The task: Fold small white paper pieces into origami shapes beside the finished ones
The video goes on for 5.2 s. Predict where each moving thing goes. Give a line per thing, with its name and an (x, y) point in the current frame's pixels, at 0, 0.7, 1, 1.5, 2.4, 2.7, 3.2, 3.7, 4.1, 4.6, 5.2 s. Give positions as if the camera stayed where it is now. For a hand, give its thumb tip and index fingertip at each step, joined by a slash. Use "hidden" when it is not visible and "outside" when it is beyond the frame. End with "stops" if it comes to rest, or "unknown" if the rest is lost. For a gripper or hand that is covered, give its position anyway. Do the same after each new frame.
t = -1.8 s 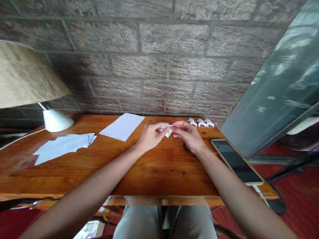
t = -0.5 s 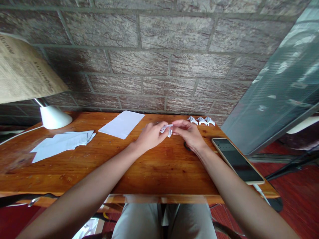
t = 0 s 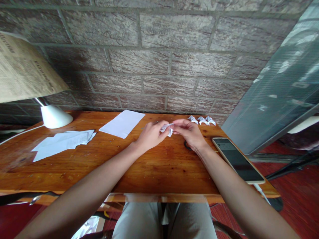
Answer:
left hand: (170, 129)/(171, 127) (172, 128)/(172, 124) (172, 127)/(172, 123) (173, 130)/(174, 126) (172, 128)/(172, 124) (172, 128)/(172, 125) (172, 128)/(171, 126) (171, 129)/(170, 126) (170, 127)/(170, 125) (171, 128)/(171, 126) (167, 123)/(165, 122)

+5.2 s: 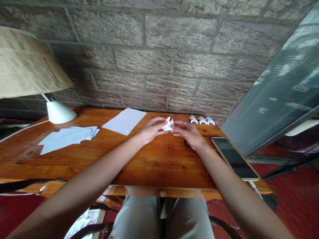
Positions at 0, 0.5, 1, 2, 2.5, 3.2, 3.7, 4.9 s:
left hand: (169, 121)/(167, 121) (171, 124)/(172, 123) (173, 127)/(172, 125) (170, 125)/(168, 122) (170, 123)/(169, 119) (168, 120)/(168, 115) (169, 122)/(170, 118) (170, 122)/(170, 124)
right hand: (172, 127)/(173, 122) (172, 127)/(172, 124) (171, 129)/(171, 127) (170, 129)/(170, 125) (169, 132)/(171, 129) (171, 129)/(167, 124) (171, 131)/(168, 128) (168, 133)/(166, 133)

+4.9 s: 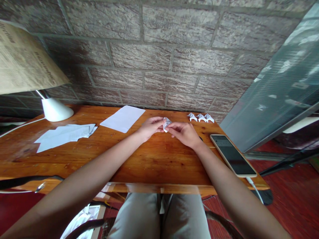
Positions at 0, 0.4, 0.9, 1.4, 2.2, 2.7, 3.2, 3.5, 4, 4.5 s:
left hand: (168, 119)/(168, 121) (169, 121)/(169, 121) (170, 121)/(169, 121) (170, 121)/(170, 120) (171, 122)/(171, 119) (171, 123)/(171, 119) (170, 123)/(170, 119) (170, 125)/(170, 122) (171, 125)/(171, 122) (171, 127)/(172, 123)
right hand: (166, 130)/(165, 131) (168, 128)/(167, 128) (167, 128)/(168, 128) (167, 128)/(169, 126) (169, 126)/(172, 123) (168, 126)/(172, 124) (169, 127)/(172, 123) (168, 127)/(172, 123) (169, 125)/(175, 120) (173, 120)/(173, 126)

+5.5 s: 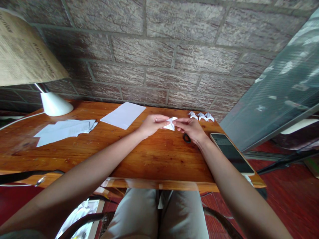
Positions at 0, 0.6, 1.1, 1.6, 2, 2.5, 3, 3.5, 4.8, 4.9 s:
white folded origami piece: (170, 123) (170, 123) (170, 121) (168, 118) (169, 117) (167, 119) (168, 119) (171, 123) (169, 119) (169, 120)
left hand: (171, 123)/(172, 119) (171, 124)/(171, 118) (172, 125)/(171, 118) (170, 122)/(168, 114) (170, 123)/(170, 116) (169, 117)/(169, 117) (170, 117)/(169, 120) (171, 117)/(171, 117) (172, 122)/(169, 112) (172, 123)/(169, 115)

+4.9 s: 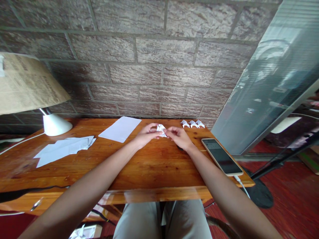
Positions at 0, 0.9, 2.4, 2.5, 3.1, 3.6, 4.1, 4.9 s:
left hand: (164, 133)/(162, 126) (164, 131)/(164, 126) (160, 127)/(156, 129) (160, 127)/(153, 130) (163, 131)/(162, 128) stops
right hand: (164, 130)/(165, 134) (166, 128)/(165, 131) (161, 133)/(160, 133) (160, 134)/(158, 134) (165, 128)/(163, 134) (163, 130)/(162, 134) (166, 129)/(165, 128) (165, 130)/(164, 128)

